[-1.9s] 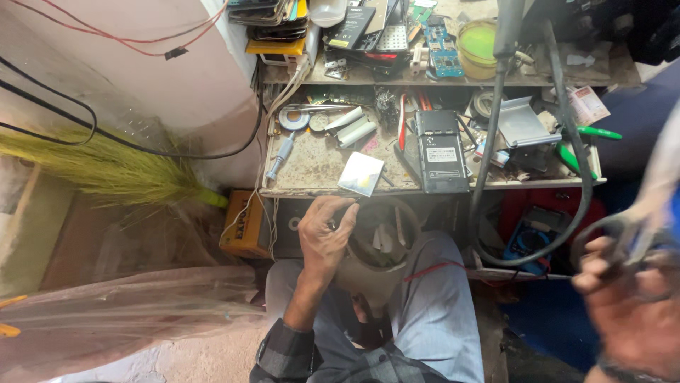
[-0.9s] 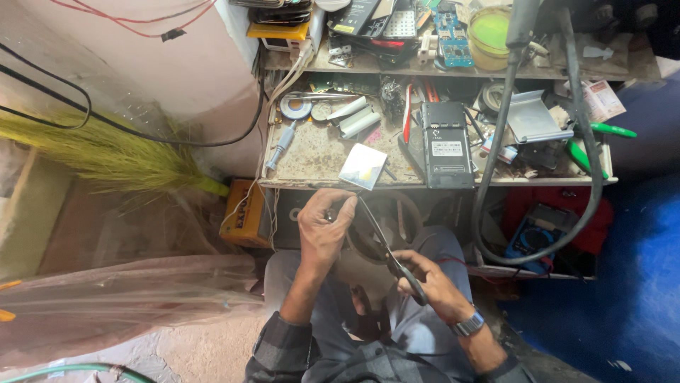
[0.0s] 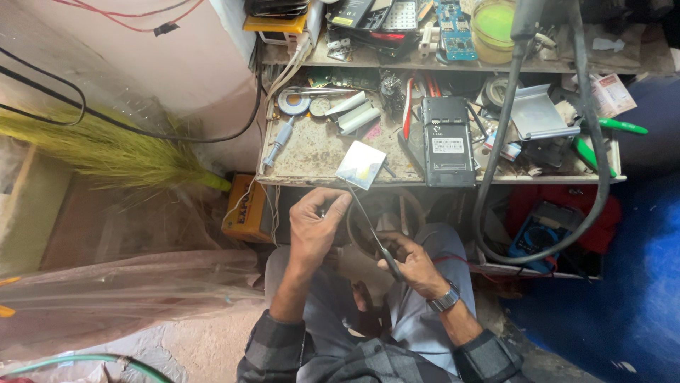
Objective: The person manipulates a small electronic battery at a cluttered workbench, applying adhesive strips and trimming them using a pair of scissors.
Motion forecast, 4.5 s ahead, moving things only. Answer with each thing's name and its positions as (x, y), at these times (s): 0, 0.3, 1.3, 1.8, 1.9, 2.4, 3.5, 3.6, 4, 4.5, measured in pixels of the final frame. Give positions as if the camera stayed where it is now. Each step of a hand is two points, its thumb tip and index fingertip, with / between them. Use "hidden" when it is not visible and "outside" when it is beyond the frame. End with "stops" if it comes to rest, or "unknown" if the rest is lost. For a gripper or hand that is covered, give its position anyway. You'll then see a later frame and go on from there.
black-handled scissors: (379, 244) (379, 243) (377, 243) (377, 241) (377, 242) (375, 242) (504, 244) (608, 207) outside outside
small thin circuit strip: (347, 187) (348, 188) (347, 186) (346, 185) (347, 185) (347, 185) hidden hidden (323, 205) (330, 178)
left hand: (348, 199)/(348, 196) (349, 200)/(350, 196) (347, 198)/(349, 196) (347, 198)/(349, 196) (348, 197)/(349, 195) (350, 196)/(350, 195) (324, 206)/(326, 203) (322, 209)/(324, 205) (313, 202)/(313, 197) (321, 180)/(320, 172)
right hand: (379, 267)/(375, 238) (377, 266)/(375, 236) (376, 266)/(370, 237) (374, 264)/(369, 236) (374, 264)/(369, 235) (370, 263)/(368, 233) (506, 282)/(497, 246) (574, 251)/(560, 225) outside outside

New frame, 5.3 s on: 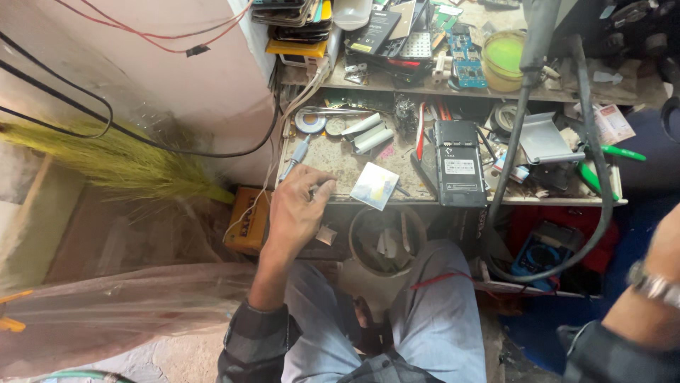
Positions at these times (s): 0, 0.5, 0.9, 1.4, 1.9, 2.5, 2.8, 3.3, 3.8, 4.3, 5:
black phone with white label: (460, 163) (460, 163) (460, 163) (464, 162) (475, 146) (470, 149) (471, 155) (497, 64) (464, 26) (461, 33) (461, 33)
small thin circuit strip: (334, 177) hidden hidden hidden hidden hidden hidden hidden (325, 163) (327, 167) (325, 174)
left hand: (332, 184)/(333, 179) (332, 182)/(333, 177) (337, 183)/(333, 179) (340, 183)/(336, 178) (339, 183)/(335, 176) (330, 174)/(329, 166) (329, 173)/(330, 162) (330, 172)/(333, 154) (325, 174)/(320, 144) (327, 176)/(311, 133) (332, 189)/(320, 160)

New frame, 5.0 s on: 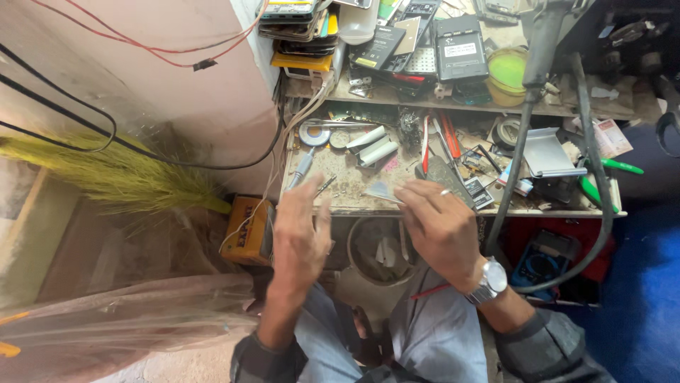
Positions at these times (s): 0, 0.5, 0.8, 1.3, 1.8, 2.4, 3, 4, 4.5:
flat silver phone battery: (385, 193) (416, 243) (429, 248) (417, 257) (389, 275) (378, 281) (354, 271) (287, 282) (297, 253)
left hand: (332, 202)/(321, 173) (403, 236)/(401, 222) (417, 244)/(415, 230) (404, 256)/(405, 243) (376, 271)/(382, 260) (365, 265)/(372, 249) (334, 289)/(343, 269) (301, 283)/(291, 277) (311, 252)/(300, 223)
right hand: (405, 208)/(399, 192) (435, 241)/(422, 233) (445, 247)/(432, 236) (436, 261)/(426, 245) (410, 267)/(401, 264) (402, 279)/(389, 270) (432, 226)/(453, 203) (460, 128)/(462, 120) (357, 118)/(360, 118)

